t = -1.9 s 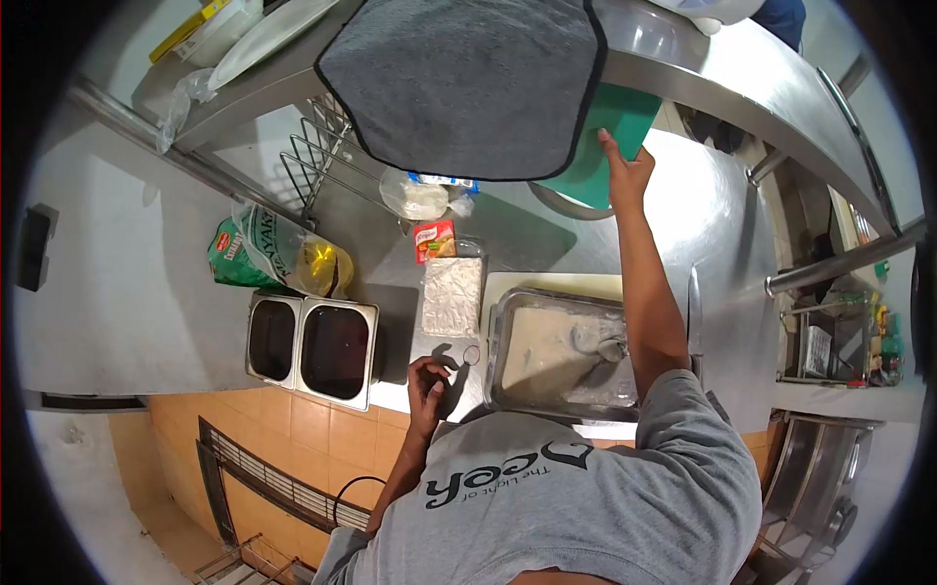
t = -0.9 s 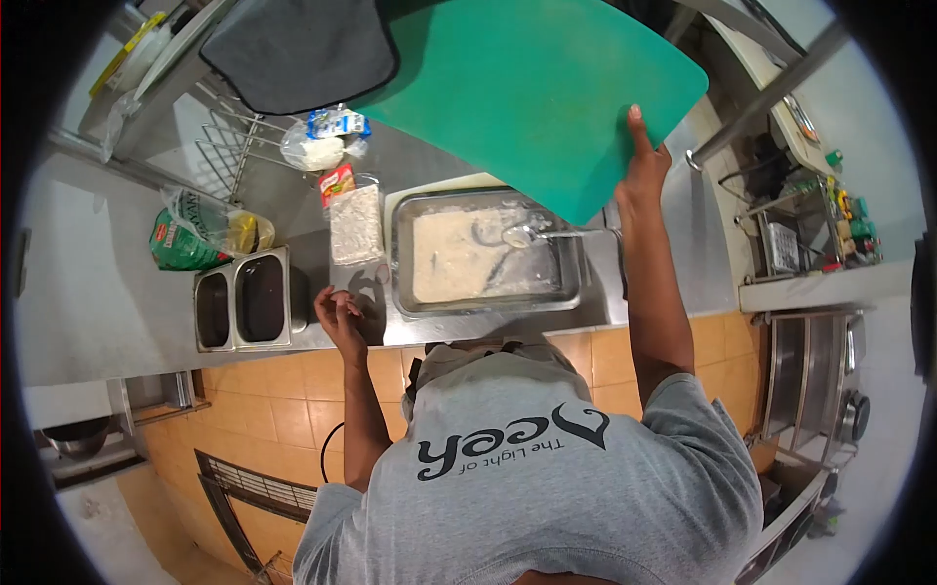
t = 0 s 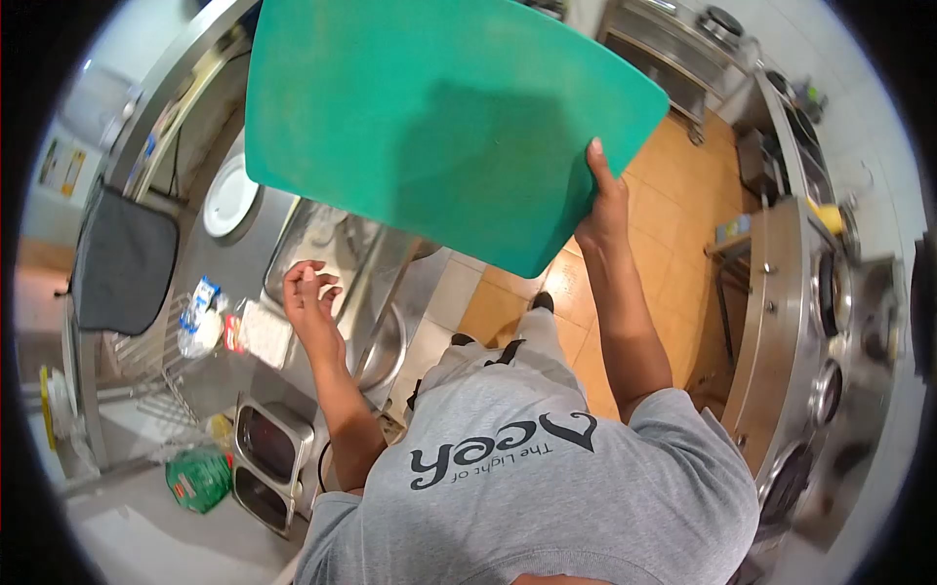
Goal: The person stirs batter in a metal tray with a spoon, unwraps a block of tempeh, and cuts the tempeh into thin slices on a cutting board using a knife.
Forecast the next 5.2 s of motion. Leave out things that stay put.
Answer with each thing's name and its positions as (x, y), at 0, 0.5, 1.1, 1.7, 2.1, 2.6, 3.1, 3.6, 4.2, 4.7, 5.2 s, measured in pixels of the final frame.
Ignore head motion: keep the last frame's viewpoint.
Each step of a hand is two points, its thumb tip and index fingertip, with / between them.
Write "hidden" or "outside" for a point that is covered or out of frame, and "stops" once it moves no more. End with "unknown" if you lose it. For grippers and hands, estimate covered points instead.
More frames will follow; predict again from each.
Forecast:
green cutting board: (439, 117) (729, 343) (747, 372) (789, 180) (814, 148) (820, 139) (803, 115) (800, 116) (807, 125) (813, 139) (814, 143)
all-steel knife: hidden hidden hidden hidden hidden (808, 83) (808, 83) (819, 81) (832, 56) (805, 79) (823, 71)
left hand: (305, 270)/(308, 262) (660, 311)/(690, 307) (717, 335)/(719, 328) (765, 152)/(766, 156) (793, 132)/(796, 136) (793, 112)/(798, 116) (808, 77)/(803, 75) (822, 78)/(818, 74) (822, 36)/(820, 34) (786, 51)/(783, 54) (814, 56)/(809, 49)
right hand: (593, 141)/(575, 133) (749, 407)/(761, 398) (752, 414)/(762, 400) (819, 228)/(802, 226) (829, 198)/(816, 198) (830, 159)/(833, 163) (815, 125)/(817, 128) (810, 120)/(811, 124) (813, 134)/(814, 139) (819, 154)/(819, 163) (821, 156)/(821, 164)

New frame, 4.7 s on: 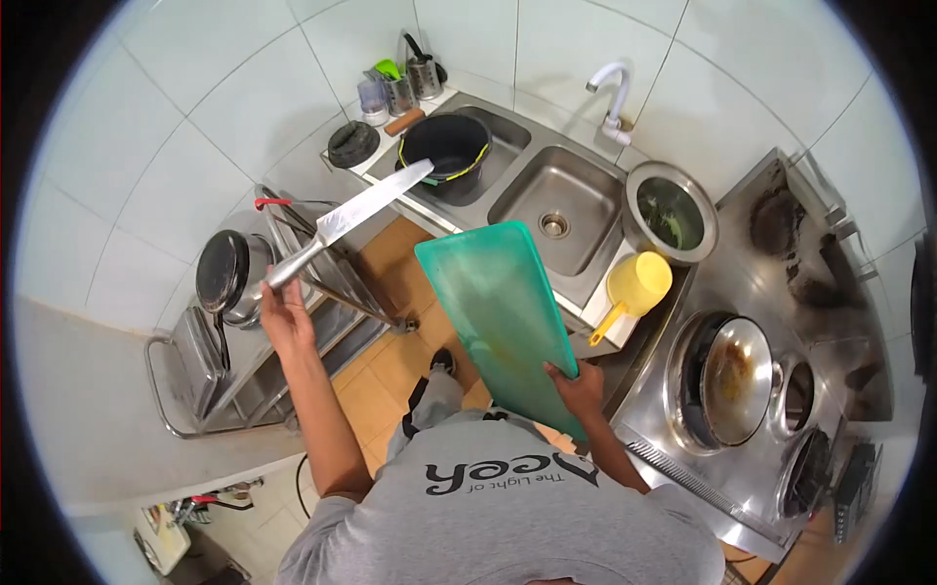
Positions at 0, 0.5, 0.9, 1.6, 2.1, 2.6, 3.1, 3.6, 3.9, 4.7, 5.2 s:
green cutting board: (501, 322) (509, 317) (494, 250) (467, 180) (467, 184) (465, 186) (466, 185) (465, 191) (479, 199) (536, 269) (532, 419)
all-steel knife: (340, 224) (318, 133) (372, 48) (387, 48) (374, 61) (382, 46) (390, 64) (383, 57) (383, 57) (383, 57) hidden
black-handled knife: (414, 48) (414, 48) (414, 48) (414, 48) (414, 48) (414, 48) (414, 48) (417, 51) (402, 14) (365, 208) (447, 370)
left hand: (259, 281)/(270, 272) (272, 140)/(254, 146) (360, 41)/(352, 37) (385, 34)/(378, 30) (364, 53)/(365, 48) (377, 38)/(377, 33) (390, 53)/(385, 48) (411, 42)/(413, 43) (393, 3)/(397, 3) (348, 272)/(357, 271) (414, 442)/(417, 442)
right hand: (545, 365)/(559, 364) (549, 356)/(562, 355) (526, 280)/(537, 282) (489, 193)/(498, 191) (494, 197)/(500, 195) (487, 202)/(499, 194) (486, 199)/(495, 201) (484, 206)/(493, 208) (501, 222)/(509, 222) (584, 315)/(585, 316) (587, 453)/(581, 439)

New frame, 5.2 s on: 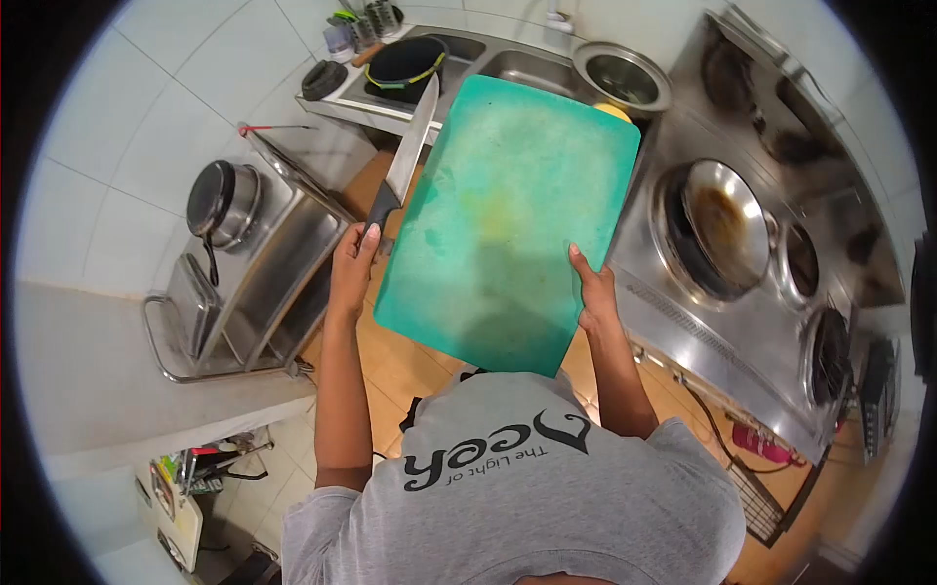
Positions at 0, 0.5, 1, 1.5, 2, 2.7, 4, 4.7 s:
green cutting board: (505, 222) (574, 401) (749, 417) (787, 486) (811, 480) (826, 507) (892, 416) (892, 396)
black-handled knife: (406, 158) (513, 414) (710, 436) (774, 484) (803, 477) (819, 501) (897, 399) (895, 376)
left hand: (376, 230)/(382, 242) (478, 474)/(476, 467) (692, 483)/(684, 477) (757, 510)/(754, 502) (792, 497)/(790, 491) (810, 522)/(808, 516) (895, 413)/(892, 405) (896, 388)/(896, 376)
right hand: (571, 248)/(565, 247) (631, 417)/(619, 402) (782, 436)/(770, 428) (799, 504)/(790, 499) (820, 495)/(813, 490) (825, 534)/(824, 522) (889, 439)/(889, 431) (893, 416)/(891, 411)

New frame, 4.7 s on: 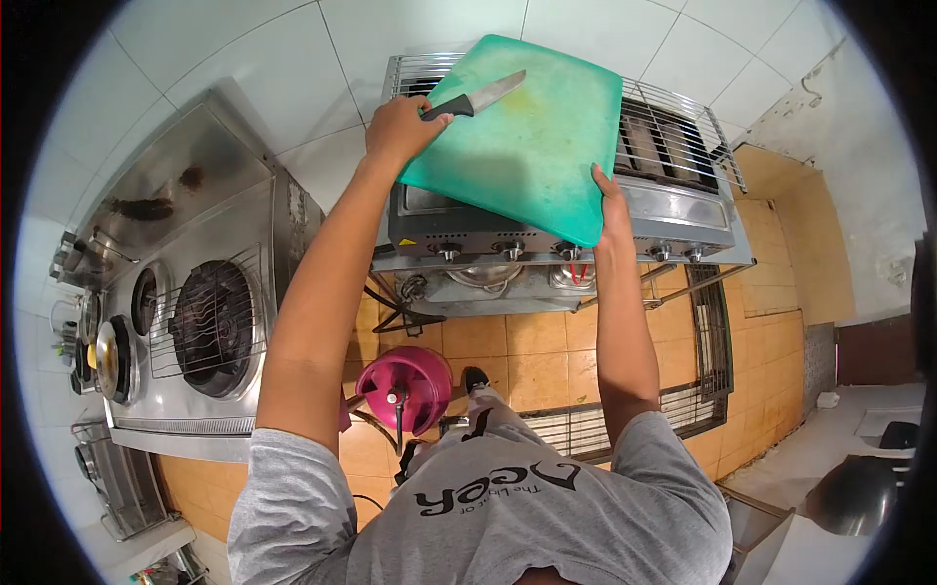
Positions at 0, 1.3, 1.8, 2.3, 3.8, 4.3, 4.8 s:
left hand: (451, 120)/(425, 109) (428, 138)/(411, 119) (396, 255)/(409, 230) (222, 563)/(207, 534) outside outside outside
right hand: (592, 163)/(583, 158) (594, 193)/(629, 169) (446, 263)/(446, 238) (226, 538)/(222, 515) outside outside outside

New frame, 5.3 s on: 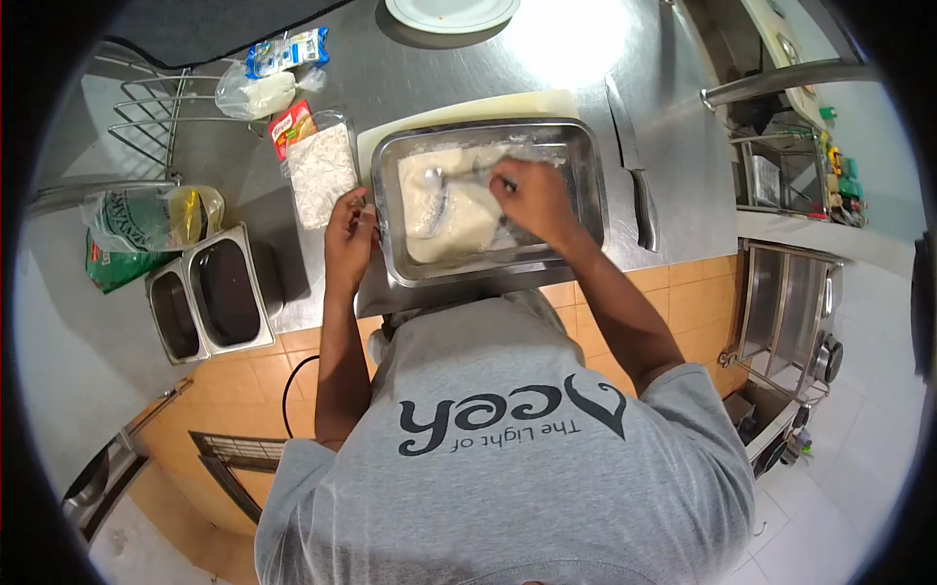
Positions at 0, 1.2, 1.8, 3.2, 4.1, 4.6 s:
metal spoon: (457, 175) (505, 234) (704, 206) stops
metal tray of batter: (486, 200) (486, 200) (493, 194) (702, 191) (712, 199) (712, 199)
plastic-wrapped tempeh block: (322, 174) (322, 174) (326, 171) (450, 180) (482, 206) (496, 212)
left hand: (370, 210)/(366, 191) (306, 156)/(281, 146) (328, 171)/(273, 174) (446, 180)/(433, 154) (433, 178)/(445, 167) (463, 215)/(479, 202)
right hand: (494, 181)/(494, 181) (573, 252)/(597, 232) (600, 196)/(601, 217) (715, 263)/(699, 271) (489, 204)/(487, 190) (511, 203)/(502, 202)

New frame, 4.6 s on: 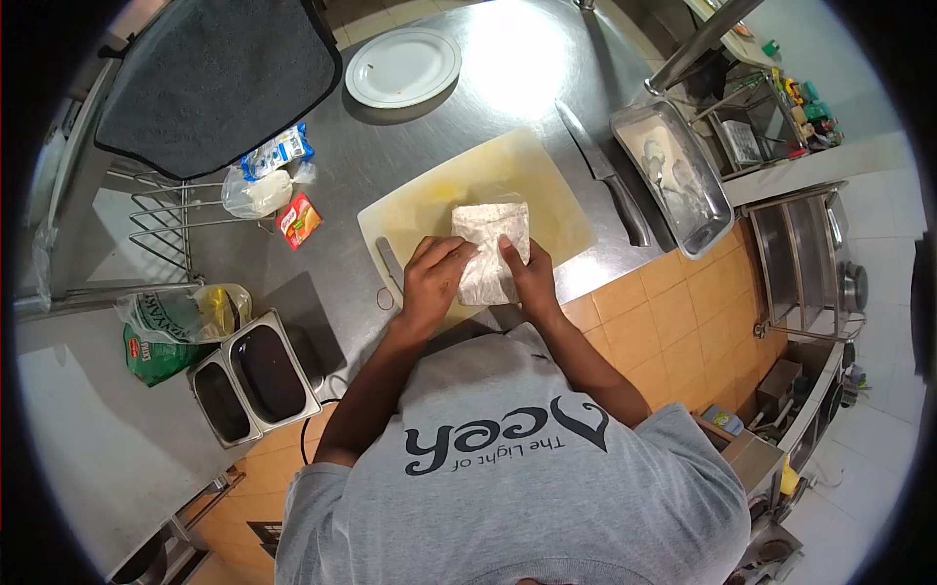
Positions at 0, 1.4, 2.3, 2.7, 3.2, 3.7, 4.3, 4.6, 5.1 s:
plastic-wrapped tempeh block: (490, 252) (489, 284) (472, 246) (479, 240) (474, 241) (478, 246) (477, 254) (480, 233) (469, 228)
left hand: (463, 262)/(473, 246) (463, 237)/(473, 224) (460, 234)/(453, 210) (454, 240)/(461, 228) (467, 227)/(458, 214) (464, 233)/(458, 224) (465, 236)/(462, 223) (472, 227)/(471, 208) (485, 274)/(447, 214)
right hand: (501, 241)/(495, 242) (499, 294)/(479, 270) (478, 247)/(472, 231) (493, 233)/(486, 229) (481, 237)/(488, 231) (483, 243)/(492, 233) (482, 252)/(492, 236) (484, 233)/(486, 222) (520, 246)/(492, 243)

